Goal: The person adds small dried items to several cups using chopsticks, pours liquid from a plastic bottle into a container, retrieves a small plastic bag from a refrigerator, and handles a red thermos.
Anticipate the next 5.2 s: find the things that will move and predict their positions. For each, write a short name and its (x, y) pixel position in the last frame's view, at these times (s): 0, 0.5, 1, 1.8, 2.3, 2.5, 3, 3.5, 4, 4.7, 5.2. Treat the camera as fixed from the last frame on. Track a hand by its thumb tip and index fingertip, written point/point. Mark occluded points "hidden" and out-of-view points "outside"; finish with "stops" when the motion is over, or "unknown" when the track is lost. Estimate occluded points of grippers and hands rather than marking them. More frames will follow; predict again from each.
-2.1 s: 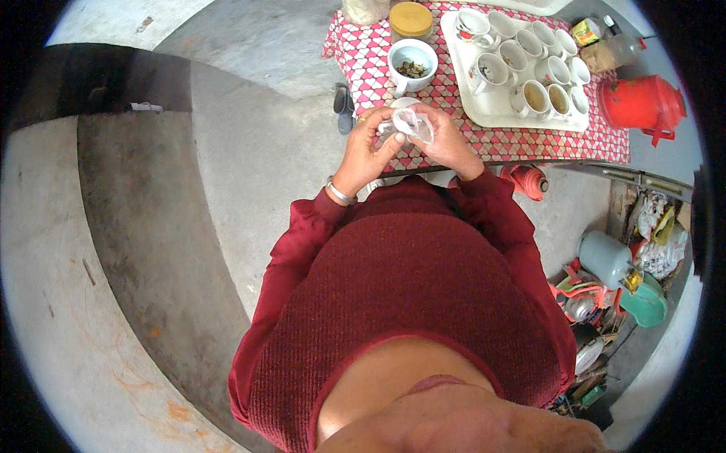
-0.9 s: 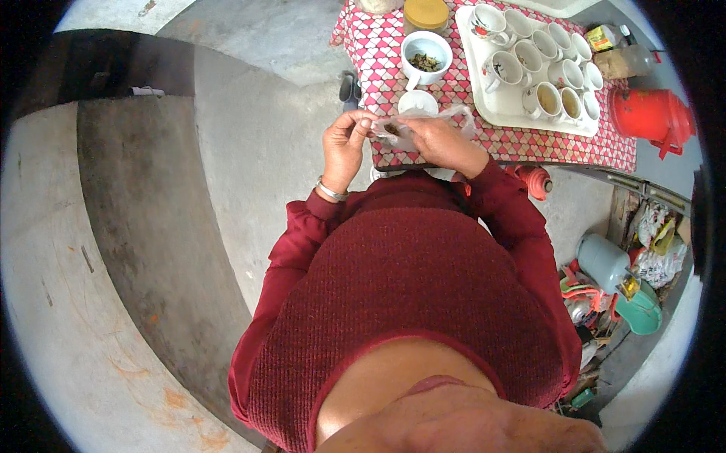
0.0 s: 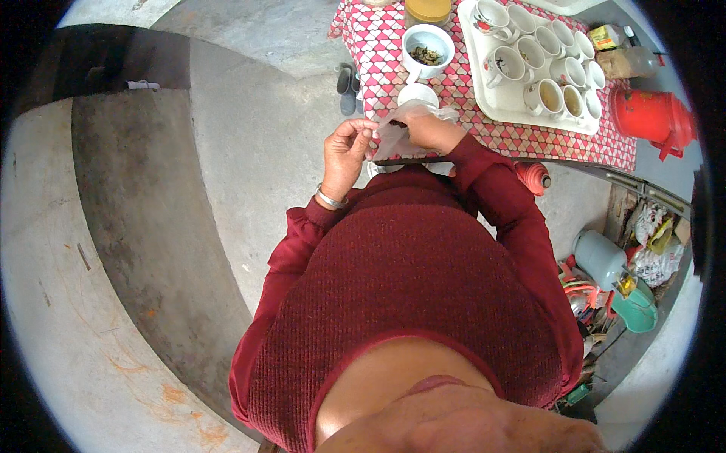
small clear plastic bag of dried tea: (399, 128) (399, 132) (403, 132) (401, 132) (403, 133) (402, 132) (401, 131) (401, 129) (418, 125) (425, 127) (428, 118)
right hand: (401, 139)/(390, 123) (400, 125)/(397, 118) (408, 118)/(405, 119) (404, 122)/(401, 122) (416, 114)/(399, 110) (418, 112)/(398, 106) (412, 108)/(399, 106) (422, 107)/(407, 108) (446, 49)/(441, 39) (425, 142)/(422, 99) (430, 115)/(423, 125)

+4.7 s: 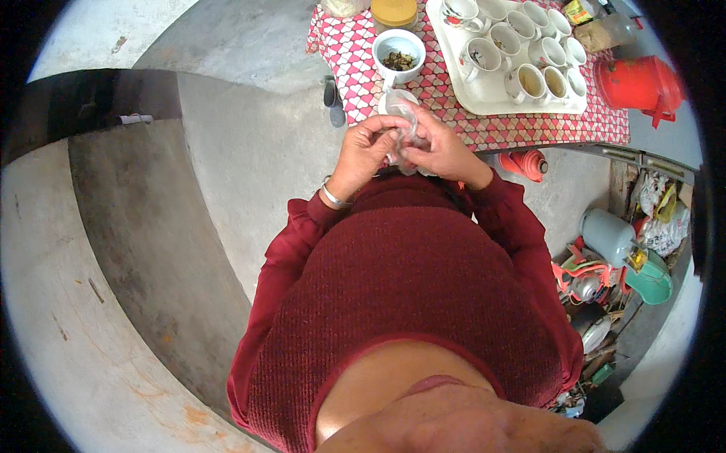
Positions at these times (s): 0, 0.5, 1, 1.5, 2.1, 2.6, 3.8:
small clear plastic bag of dried tea: (405, 134) (404, 125) (433, 142) (456, 170) (529, 272) (545, 279) (596, 296)
left hand: (397, 132)/(405, 127) (410, 181)/(377, 87) (413, 179)/(422, 159) (413, 155)/(423, 149) (527, 274)/(531, 273) (546, 269)/(546, 271) (596, 300)/(595, 295)
right hand: (407, 149)/(399, 106) (404, 123)/(399, 133) (444, 122)/(435, 120) (485, 192)/(473, 187) (544, 269)/(544, 264) (546, 294)/(554, 293) (596, 299)/(596, 298)

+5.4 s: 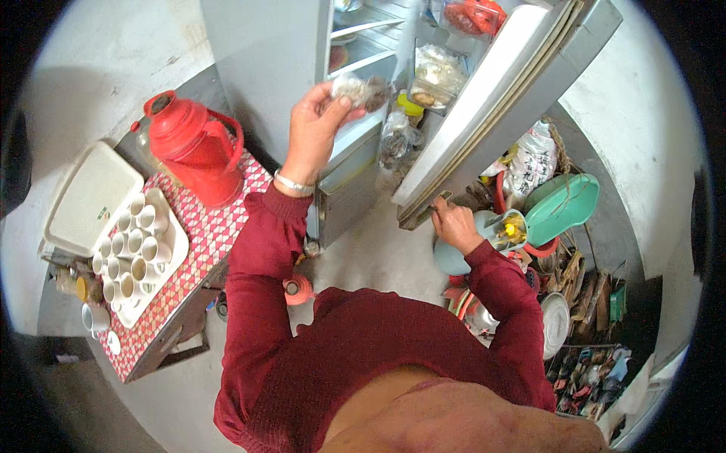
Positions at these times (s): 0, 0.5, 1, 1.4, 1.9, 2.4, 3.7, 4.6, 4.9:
small clear plastic bag of dried tea: (358, 92) (454, 67) hidden hidden hidden hidden hidden hidden hidden
red thermos with handle: (262, 343) (262, 343) (262, 343) (262, 343) (262, 343) (262, 343) (267, 342) (223, 383) (173, 380)
dark thermos stopper: (250, 345) (250, 345) (250, 345) (250, 345) (250, 345) (250, 345) (250, 332) (180, 377) (141, 360)
gray refrigerator door: (499, 113) (518, 112) (405, 75) (361, 71) (272, 129) stops
left hand: (345, 97)/(350, 85) (450, 66)/(444, 57) (316, 98)/(321, 84) (289, 315)/(291, 308) (328, 376)/(324, 368) (294, 429)/(290, 421) (286, 443)/(287, 438) (187, 386)/(178, 374) (148, 365)/(139, 352)
right hand: (435, 213)/(438, 204) (439, 215)/(442, 209) (376, 187)/(376, 183) (336, 154)/(333, 145) (345, 275)/(337, 268) (316, 346)/(314, 339) (284, 347)/(285, 346) (249, 385)/(256, 381) (203, 382)/(211, 384)

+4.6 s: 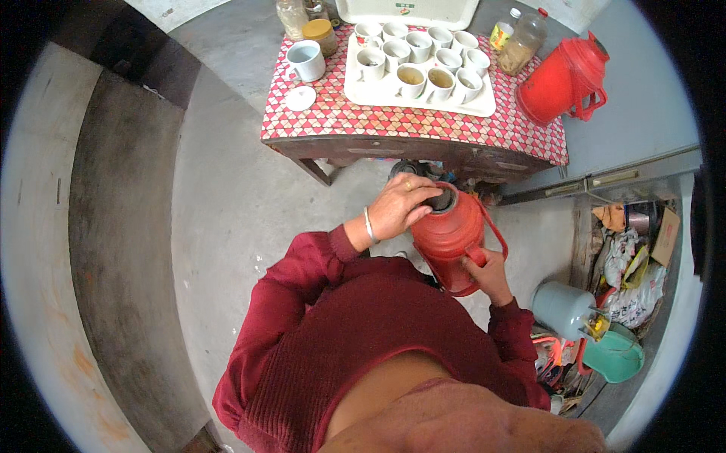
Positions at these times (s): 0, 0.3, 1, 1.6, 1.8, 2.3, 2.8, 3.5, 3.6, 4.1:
red thermos with handle: (450, 238) (433, 193) (337, 68) (299, 48) stops
dark thermos stopper: (439, 198) (423, 143) (334, 40) (265, 44) (252, 63) (253, 76) stops
left hand: (426, 211)/(436, 193) (417, 156)/(428, 137) (341, 61)/(358, 40) (249, 42)/(253, 31) (241, 61)/(244, 53) (245, 76)/(245, 69) (245, 79)/(247, 72) (247, 84)/(248, 76) unknown
right hand: (463, 259)/(466, 261) (460, 223)/(463, 231) (386, 117)/(387, 125) (342, 68)/(350, 77) (340, 66)/(348, 74) (335, 58)/(346, 68) stops

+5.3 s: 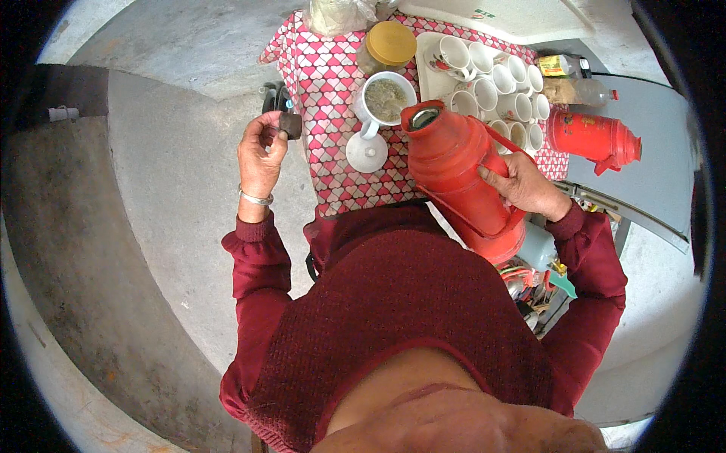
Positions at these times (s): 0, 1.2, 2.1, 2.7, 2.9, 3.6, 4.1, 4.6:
red thermos with handle: (461, 179) (508, 199) (523, 216) (496, 227) (487, 234) (465, 252) (444, 255) (414, 227)
dark thermos stopper: (290, 126) (365, 159) (465, 209) (547, 205) (529, 211) (475, 247) (446, 248) (415, 221)
left hand: (283, 134)/(278, 116) (316, 147)/(312, 124) (403, 196)/(409, 176) (475, 196)/(489, 174) (474, 211)/(489, 191) (450, 247)/(462, 229) (427, 266)/(434, 250) (373, 257)/(379, 243)
right hand: (481, 171)/(489, 188) (527, 212)/(527, 223) (531, 225)/(531, 239) (497, 252)/(500, 250) (489, 261)/(492, 260) (459, 270)/(461, 267) (436, 270)/(438, 263) (408, 236)/(408, 230)

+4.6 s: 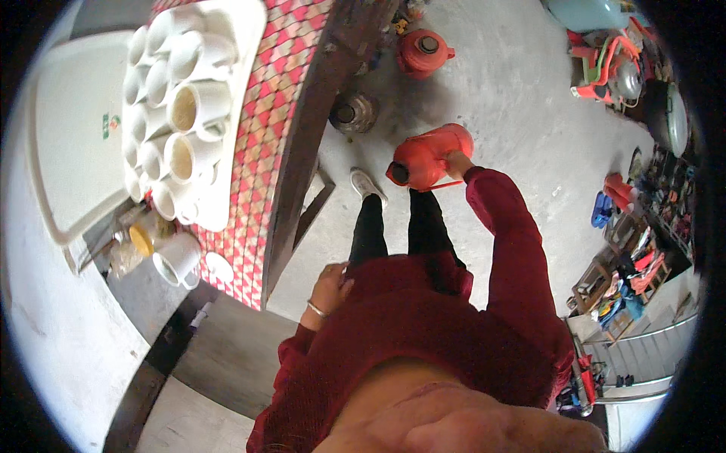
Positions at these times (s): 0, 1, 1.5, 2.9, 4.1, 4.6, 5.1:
red thermos with handle: (431, 157) (406, 104) (419, 115) (287, 215) stops
dark thermos stopper: (399, 173) (401, 93) (417, 110) stops
white mug lid: (219, 267) (219, 267) (219, 267) (219, 267) (225, 257) (172, 283) (171, 259)
left hand: (351, 283)/(348, 264) (361, 265)/(361, 250) (360, 254)/(359, 238) (253, 298)/(241, 287) (234, 258)/(223, 253) (179, 287)/(170, 283) (172, 263)/(167, 257)
right hand: (443, 166)/(438, 159) (421, 124)/(423, 112) (437, 139)/(444, 127) (242, 180)/(267, 185) (167, 29)/(169, 28) (185, 50)/(184, 49) (212, 29)/(213, 29)

